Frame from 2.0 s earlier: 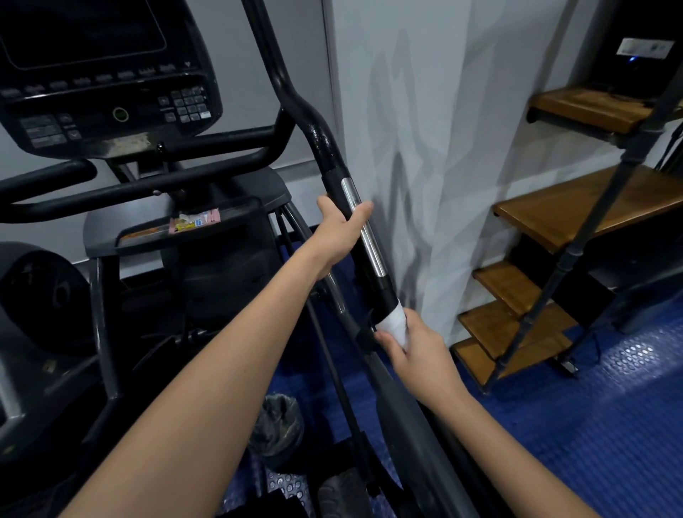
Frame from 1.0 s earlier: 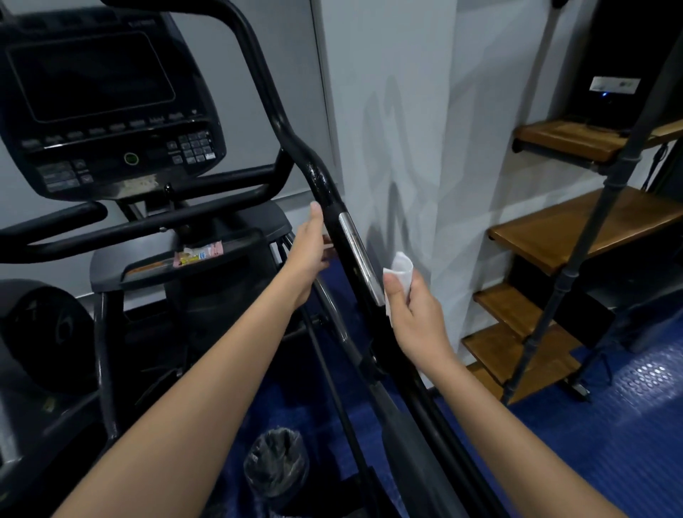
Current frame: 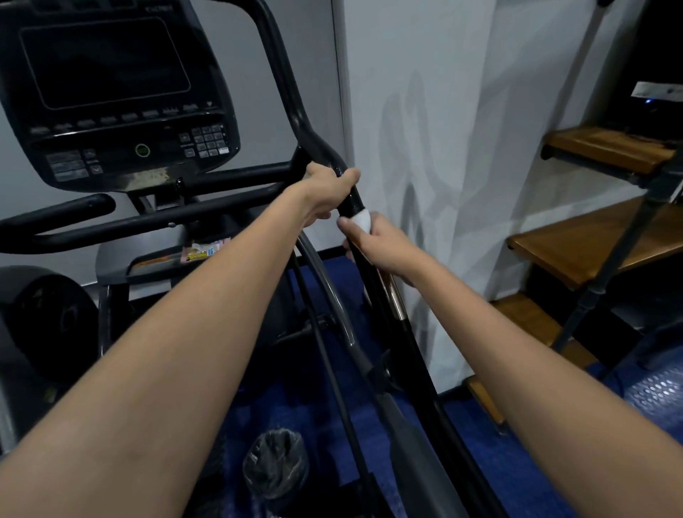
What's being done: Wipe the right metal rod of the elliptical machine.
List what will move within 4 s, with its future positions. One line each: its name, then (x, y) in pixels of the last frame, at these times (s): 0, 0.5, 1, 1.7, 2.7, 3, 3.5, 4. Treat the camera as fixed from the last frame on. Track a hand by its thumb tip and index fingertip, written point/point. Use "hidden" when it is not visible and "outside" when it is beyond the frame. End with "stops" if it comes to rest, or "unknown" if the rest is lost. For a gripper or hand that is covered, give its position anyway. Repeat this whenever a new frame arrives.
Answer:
white cleaning wipe: (362, 222) (391, 302) (373, 253) (367, 232) (398, 316) (373, 261) (387, 291) (398, 323)
left hand: (358, 166)/(316, 174) (354, 169)/(336, 182) (356, 172)/(342, 189) (355, 174)/(346, 193) (357, 173)/(344, 193) (358, 168)/(331, 181) stops
right hand: (335, 218)/(346, 239) (367, 306)/(378, 306) (348, 254)/(359, 264) (343, 232)/(352, 249) (376, 319)/(382, 330) (349, 258)/(365, 264) (360, 289)/(380, 294) (376, 325)/(391, 323)

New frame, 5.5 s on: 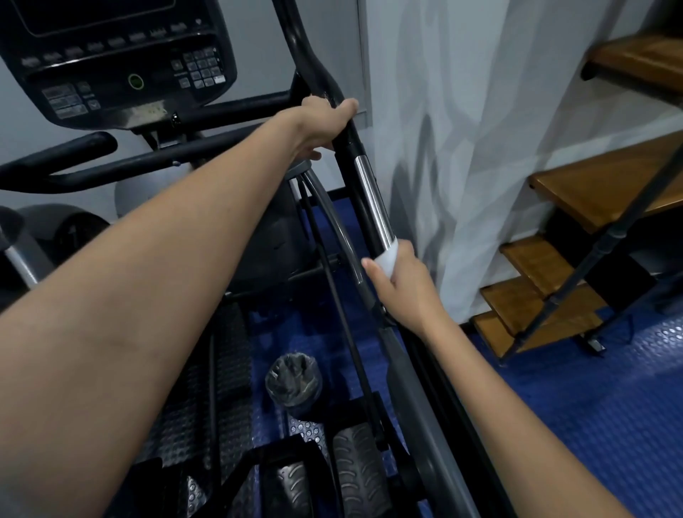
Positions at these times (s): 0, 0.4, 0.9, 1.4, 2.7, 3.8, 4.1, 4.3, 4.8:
white cleaning wipe: (387, 260) (381, 225) (367, 251) (378, 269) (356, 199) (360, 214) (372, 246) (372, 264) (364, 194)
left hand: (354, 101)/(336, 121) (352, 97)/(325, 114) (353, 96)/(316, 117) (356, 98)/(310, 109) (352, 100)/(307, 109) (355, 100)/(310, 110) (355, 100)/(311, 113) (355, 99)/(309, 110) (352, 100)/(312, 117)
right hand: (367, 258)/(388, 251) (354, 216)/(370, 234) (368, 233)/(366, 239) (369, 237)/(366, 252) (350, 166)/(339, 179) (352, 173)/(344, 191) (365, 210)/(356, 230) (382, 226)/(360, 246) (367, 185)/(389, 158)

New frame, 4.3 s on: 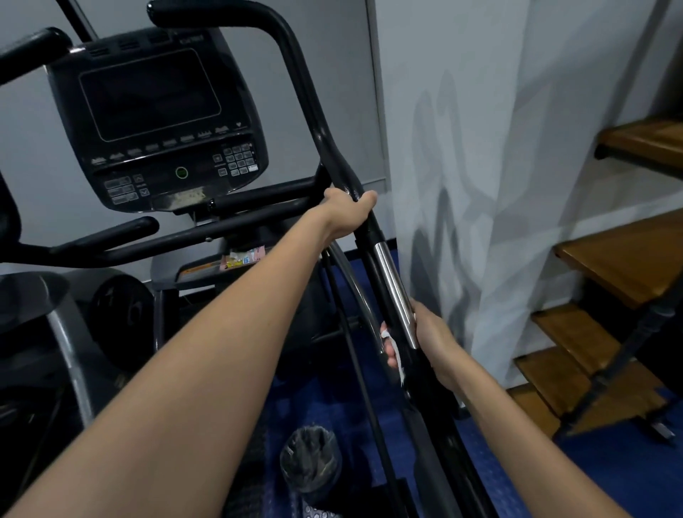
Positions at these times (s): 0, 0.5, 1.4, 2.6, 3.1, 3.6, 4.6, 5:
white cleaning wipe: (393, 348) (383, 277) (400, 326) (390, 294) (383, 333) (367, 287) (402, 338) (373, 258)
left hand: (373, 190)/(330, 197) (371, 191)/(333, 203) (371, 191)/(332, 200) (374, 190)/(333, 199) (375, 189)/(338, 200) (373, 187)/(337, 200) (373, 190)/(332, 200) (338, 164)/(333, 186)
right hand: (402, 307)/(380, 328) (386, 270)/(407, 241) (387, 330)/(395, 318) (373, 295)/(384, 294) (401, 309)/(390, 335) (382, 256)/(361, 276) (398, 350)/(409, 316) (370, 268)/(380, 257)

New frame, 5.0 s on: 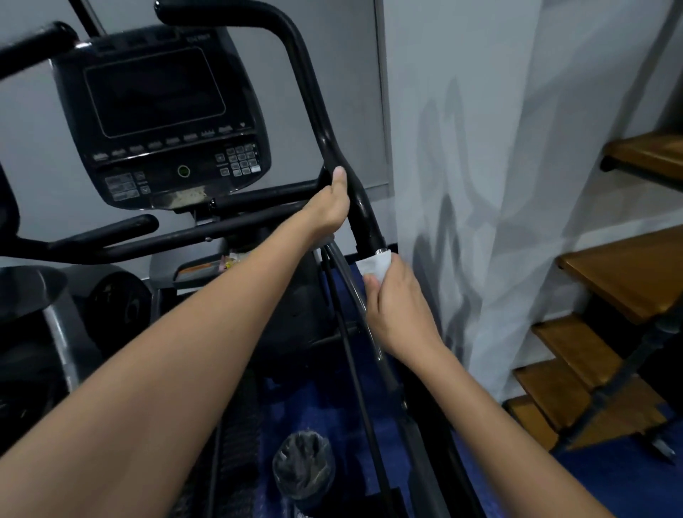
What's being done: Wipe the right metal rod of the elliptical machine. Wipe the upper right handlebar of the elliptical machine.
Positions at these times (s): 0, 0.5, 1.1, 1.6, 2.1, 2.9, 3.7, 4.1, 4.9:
white cleaning wipe: (375, 265) (346, 191) (350, 198) (342, 180) (353, 199) (345, 171) (339, 171) (356, 203) (336, 175)
left hand: (342, 168)/(336, 190) (301, 195)/(302, 205) (283, 205)/(278, 174) (288, 204)/(279, 189) (281, 207)/(278, 189) (275, 208)/(264, 204) stops
right hand: (371, 275)/(382, 264) (347, 204)/(365, 191) (345, 213)/(364, 205) (338, 195)/(361, 184) (344, 212)/(369, 209) (330, 171)/(353, 190) (337, 169)/(348, 172) (345, 210)/(363, 197) (329, 171)/(341, 180)

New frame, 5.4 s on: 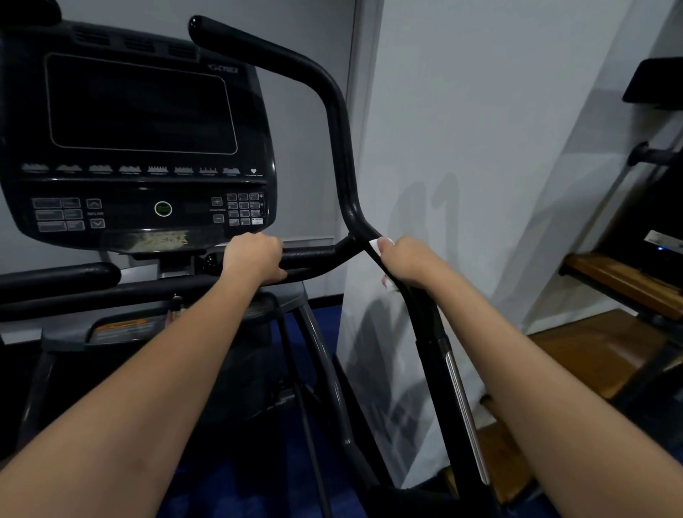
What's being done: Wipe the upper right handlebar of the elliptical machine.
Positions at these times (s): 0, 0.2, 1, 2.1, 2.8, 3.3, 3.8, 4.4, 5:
white cleaning wipe: (378, 247) (396, 293) (401, 299) (371, 242) (386, 258) (406, 277) (360, 237) (416, 286) (413, 262)
right hand: (385, 240)/(387, 267) (396, 249)/(386, 294) (413, 262)/(397, 309) (368, 250)/(380, 258) (387, 271)/(398, 262) (391, 281)/(409, 279) (367, 252)/(374, 244) (400, 283)/(402, 292) (403, 256)/(394, 282)

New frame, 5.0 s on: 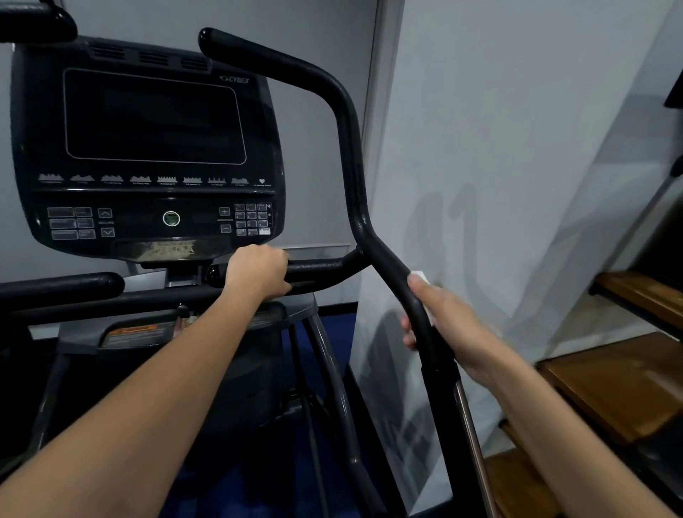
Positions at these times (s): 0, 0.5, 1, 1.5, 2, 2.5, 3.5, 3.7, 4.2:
white cleaning wipe: (420, 281) (389, 270) (413, 300) (372, 253) (418, 296) (369, 242) (372, 244) (388, 255) (390, 269)
right hand: (409, 274)/(400, 301) (387, 282)/(407, 269) (403, 312)/(421, 301) (374, 266)/(386, 262) (398, 300)/(406, 310) (359, 250)/(364, 261) (362, 254)/(367, 260) (378, 258)/(380, 277) (386, 284)/(408, 270)

